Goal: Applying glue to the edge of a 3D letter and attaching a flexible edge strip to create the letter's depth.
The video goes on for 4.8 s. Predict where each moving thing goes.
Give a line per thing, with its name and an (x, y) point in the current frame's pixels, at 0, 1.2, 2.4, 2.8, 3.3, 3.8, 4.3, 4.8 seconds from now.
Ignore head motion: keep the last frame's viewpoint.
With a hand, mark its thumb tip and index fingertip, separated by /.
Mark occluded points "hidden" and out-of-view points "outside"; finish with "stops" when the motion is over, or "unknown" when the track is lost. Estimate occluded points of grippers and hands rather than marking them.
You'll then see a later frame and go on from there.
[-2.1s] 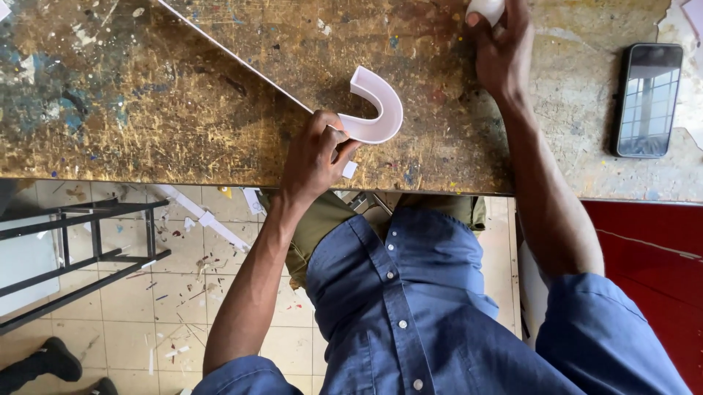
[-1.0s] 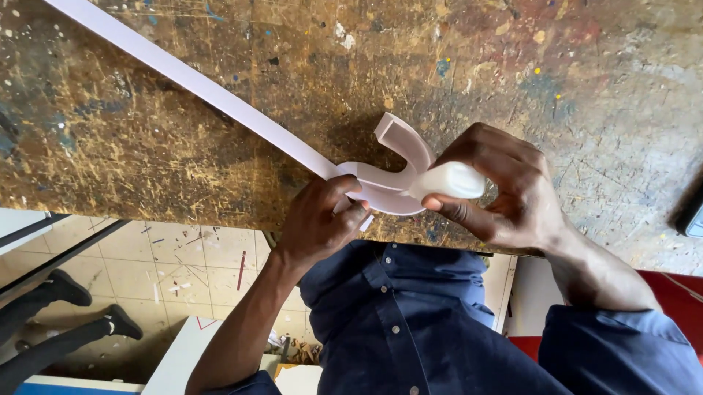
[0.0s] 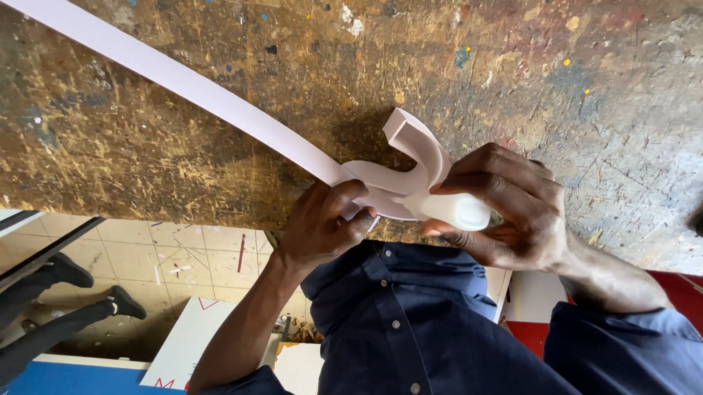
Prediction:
white glue bottle: (454, 210) (488, 192) (570, 129) (614, 51) (613, 15) stops
long pale pink flexible edge strip: (187, 83) (199, 97) (163, 97) (119, 110) (102, 119) (113, 119) (101, 156) (155, 136)
left hand: (364, 201)/(373, 210) (360, 203)/(373, 210) (364, 198)/(368, 214) (376, 191)/(364, 201) (381, 195)/(368, 201) (384, 200)/(367, 205) stops
right hand: (425, 236)/(437, 187) (449, 203)/(471, 178) (572, 156)/(607, 111) (576, 57)/(640, 25) (587, 136)/(609, 122) (427, 229)/(427, 225) (420, 225)/(420, 223) (423, 221)/(424, 219)

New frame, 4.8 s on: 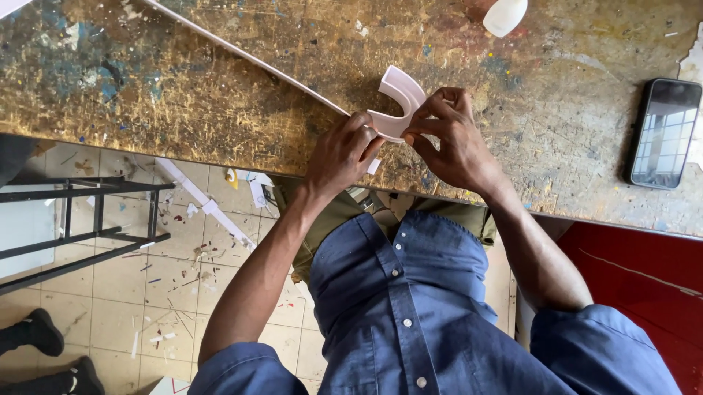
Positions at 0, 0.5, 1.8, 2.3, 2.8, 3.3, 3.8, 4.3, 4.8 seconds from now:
pale pink S-shaped 3D letter: (388, 125) (386, 125) (409, 130) stops
long pale pink flexible edge strip: (247, 57) (262, 57) (285, 60) (301, 68) (315, 73) (308, 73) (317, 75) (314, 74) (316, 68)
left hand: (382, 137)/(371, 141) (373, 133)/(371, 140) (387, 140)/(385, 135) stops
right hand: (411, 141)/(411, 140) (387, 142)/(400, 134) (428, 139)/(409, 116) (426, 142)/(415, 118) (426, 142)/(408, 118) (426, 142)/(414, 121) (426, 141)/(412, 119) (426, 144)/(410, 119) (427, 148)/(417, 110)

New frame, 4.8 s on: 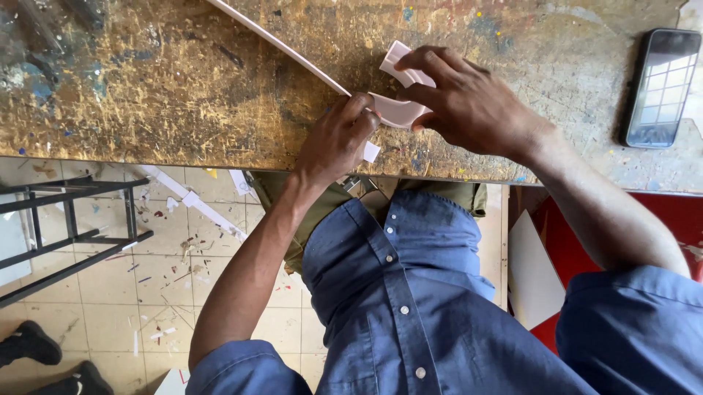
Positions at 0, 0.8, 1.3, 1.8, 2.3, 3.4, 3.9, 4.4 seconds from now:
pale pink S-shaped 3D letter: (395, 111) (398, 107) (396, 108) (372, 105) (369, 107) (391, 130) (408, 123) (402, 120)
long pale pink flexible edge strip: (281, 46) (270, 36) (271, 31) (262, 26) (214, 38) outside outside (247, 14)
left hand: (365, 119)/(369, 121) (362, 121)/(369, 127) (361, 118)/(368, 119) (369, 121)/(367, 122) (362, 120)/(370, 116) (384, 130)/(369, 126) (389, 123)/(388, 125) (370, 102)/(374, 105)
right hand: (415, 129)/(401, 88) (447, 107)/(446, 76) (480, 54)/(485, 6) (368, 53)/(360, 10) (367, 64)/(357, 43) (379, 119)/(381, 86) (403, 147)/(406, 133) (403, 141)/(408, 136)

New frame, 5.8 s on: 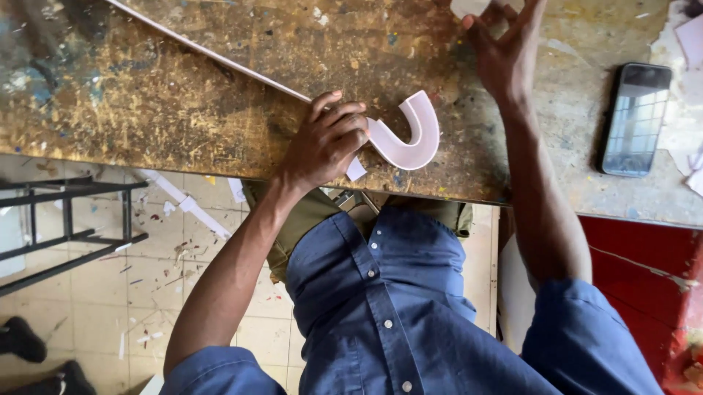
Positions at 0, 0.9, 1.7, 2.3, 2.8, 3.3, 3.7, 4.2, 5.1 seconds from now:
white glue bottle: (472, 8) (464, 134) (446, 134) (448, 132) (495, 113) (487, 38) (472, 35) stops
pale pink S-shaped 3D letter: (392, 147) (394, 147) (391, 139) (392, 137) (396, 143) (394, 139) (396, 134) (393, 129) (392, 126)
long pale pink flexible edge strip: (214, 55) (215, 37) (214, 32) (218, 31) (205, 31) (178, 35) (177, 34) (198, 46) (185, 33)
left hand: (362, 134)/(366, 137) (369, 134)/(362, 141) (370, 135)/(364, 143) (369, 133)/(364, 143) (369, 134)/(362, 143) (355, 124)/(366, 132) (358, 125)/(370, 130) (357, 121)/(371, 124) (385, 138)/(372, 132)
right hand: (465, 13)/outside (445, 145)/(463, 132) (425, 138)/(441, 125) (427, 135)/(442, 122) (493, 114)/(496, 110) (463, 52)/(483, 20) (464, 80)/(490, 56) (405, 107)/(410, 58) (393, 147)/(404, 61)

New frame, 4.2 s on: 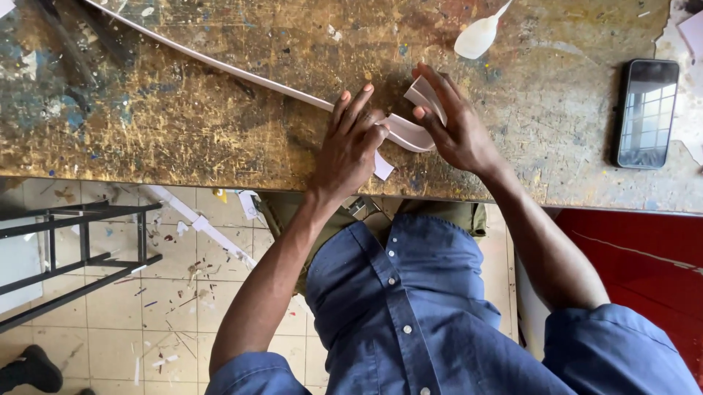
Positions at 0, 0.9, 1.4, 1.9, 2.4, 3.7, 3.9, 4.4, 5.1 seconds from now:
pale pink S-shaped 3D letter: (405, 133) (404, 130) (407, 132) (407, 134) (401, 134) (407, 140) (410, 142) (414, 143) (416, 146)
long pale pink flexible edge strip: (220, 66) (208, 54) (210, 56) (211, 57) (203, 54) (190, 107) (192, 105) (192, 113) (199, 123)
left hand: (370, 128)/(384, 130) (397, 143)/(385, 138) (391, 141)/(382, 139) (383, 137)/(382, 139) (371, 137)/(384, 134) (375, 143)/(378, 140) (386, 143)/(377, 156) (393, 141)/(385, 147) (399, 140)/(388, 150)
right hand: (418, 110)/(419, 64) (407, 149)/(413, 68) (410, 156)/(416, 77) (404, 149)/(410, 85) (393, 151)/(397, 90) (399, 155)/(411, 102) (401, 156)/(416, 102) (404, 153)/(424, 107) (405, 148)/(426, 123)

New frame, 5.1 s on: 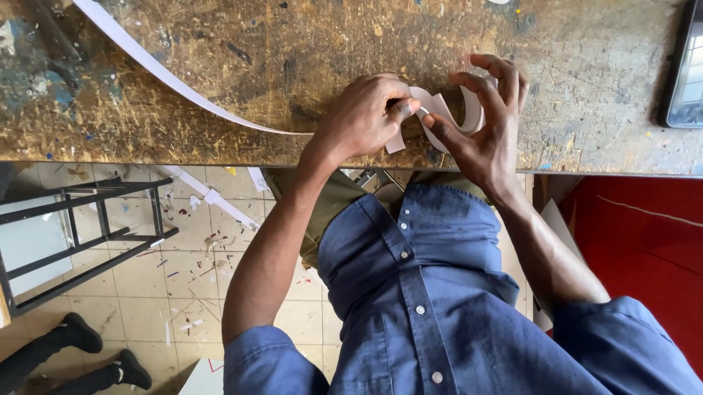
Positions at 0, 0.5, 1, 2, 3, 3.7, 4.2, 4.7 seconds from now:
white glue bottle: (500, 1) (500, 1) (500, 1) (500, 1) outside (494, 27) (489, 28) (485, 29)
pale pink S-shaped 3D letter: (436, 112) (437, 112) (436, 110) (438, 112) (447, 136) (453, 125) (454, 117) (454, 113)
long pale pink flexible edge strip: (192, 95) (193, 95) (190, 94) (188, 96) (206, 109) (246, 112) (280, 138) (268, 126)
left hand: (416, 105)/(404, 117) (417, 106)/(396, 119) (414, 106)/(414, 119) (415, 108)/(409, 119) (424, 109)/(416, 120) (421, 109)/(416, 111) stops
right hand: (424, 115)/(449, 84) (427, 117)/(445, 89) (423, 118)/(450, 89) (424, 121)/(451, 88) (485, 14)/outside (471, 46)/(469, 40) (470, 57)/(467, 41) (466, 55)/(464, 38)

